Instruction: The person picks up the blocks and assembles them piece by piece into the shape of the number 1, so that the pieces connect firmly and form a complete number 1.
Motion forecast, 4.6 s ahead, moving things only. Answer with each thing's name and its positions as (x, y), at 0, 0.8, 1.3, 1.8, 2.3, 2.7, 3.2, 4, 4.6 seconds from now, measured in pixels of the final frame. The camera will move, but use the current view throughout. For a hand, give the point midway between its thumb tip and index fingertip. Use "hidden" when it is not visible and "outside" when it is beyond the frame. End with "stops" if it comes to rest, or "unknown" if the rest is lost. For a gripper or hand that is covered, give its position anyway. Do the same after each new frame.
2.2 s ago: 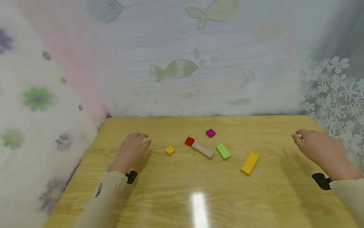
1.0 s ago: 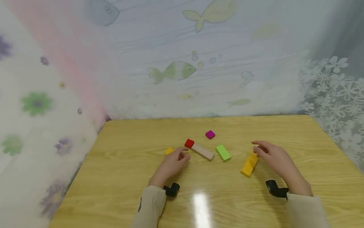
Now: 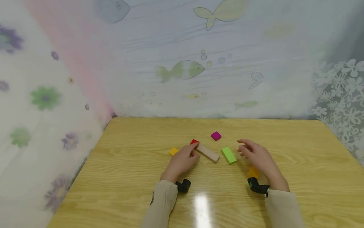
long plain wooden block: (208, 153) (209, 154) (210, 155) (209, 158) (209, 161) (210, 162) (210, 165) (210, 172) (210, 177)
left hand: (199, 149) (201, 152) (201, 155) (200, 158) (200, 159) (201, 162) (200, 164) (200, 170) (199, 177)
right hand: (236, 143) (226, 148) (222, 152) stops

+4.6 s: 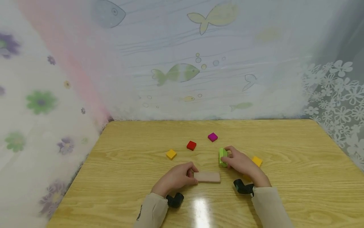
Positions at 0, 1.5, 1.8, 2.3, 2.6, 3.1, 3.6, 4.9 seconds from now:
long plain wooden block: (207, 177) (208, 188) (208, 189) (207, 194) (207, 194) (208, 194) (207, 196) (208, 197)
light green rectangular block: (223, 158) (214, 169) (213, 169) (211, 171) (209, 173) (207, 178) stops
left hand: (196, 177) (197, 185) (197, 186) (197, 190) stops
right hand: (220, 153) (210, 163) (209, 164) (208, 166) (206, 168) (204, 172) (204, 174) (208, 166)

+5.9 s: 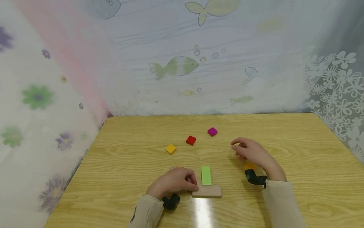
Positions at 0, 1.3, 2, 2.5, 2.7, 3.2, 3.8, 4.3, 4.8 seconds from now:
long yellow rectangular block: (249, 167) (252, 162) (250, 162) (248, 161) (247, 161) (245, 158) (238, 157) (228, 157) (221, 156)
right hand: (230, 146) (251, 149) (247, 149) (242, 150) (240, 150) (239, 150) (233, 148) (223, 149) (218, 147)

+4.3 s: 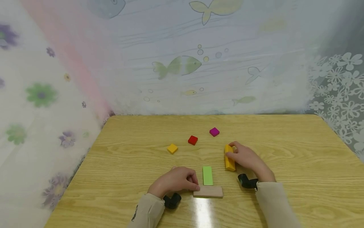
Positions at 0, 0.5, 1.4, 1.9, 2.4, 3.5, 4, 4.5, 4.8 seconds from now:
long yellow rectangular block: (230, 158) (223, 157) (216, 154) (210, 155) (209, 155) (209, 154) stops
right hand: (225, 150) (220, 148) (213, 145) (207, 146) (206, 147) (207, 148) (205, 148) stops

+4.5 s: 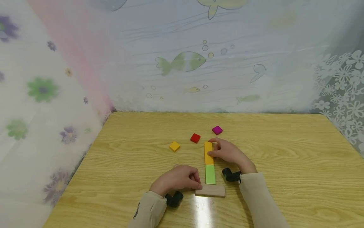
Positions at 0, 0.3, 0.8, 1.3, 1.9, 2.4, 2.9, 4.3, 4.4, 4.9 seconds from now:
right hand: (206, 147) (206, 147) (206, 147) (206, 147) (206, 148) (206, 148) (206, 148) (220, 133) (221, 132) (222, 129)

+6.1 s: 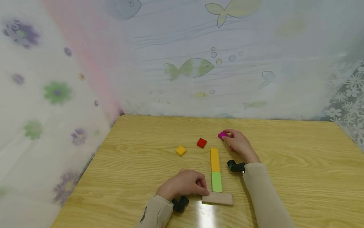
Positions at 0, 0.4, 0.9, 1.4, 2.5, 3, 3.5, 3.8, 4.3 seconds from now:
small magenta square block: (223, 136) (222, 136) (219, 137) (218, 139) (215, 141) stops
right hand: (221, 134) (221, 132) (218, 134) (216, 137) (213, 140) (213, 142) stops

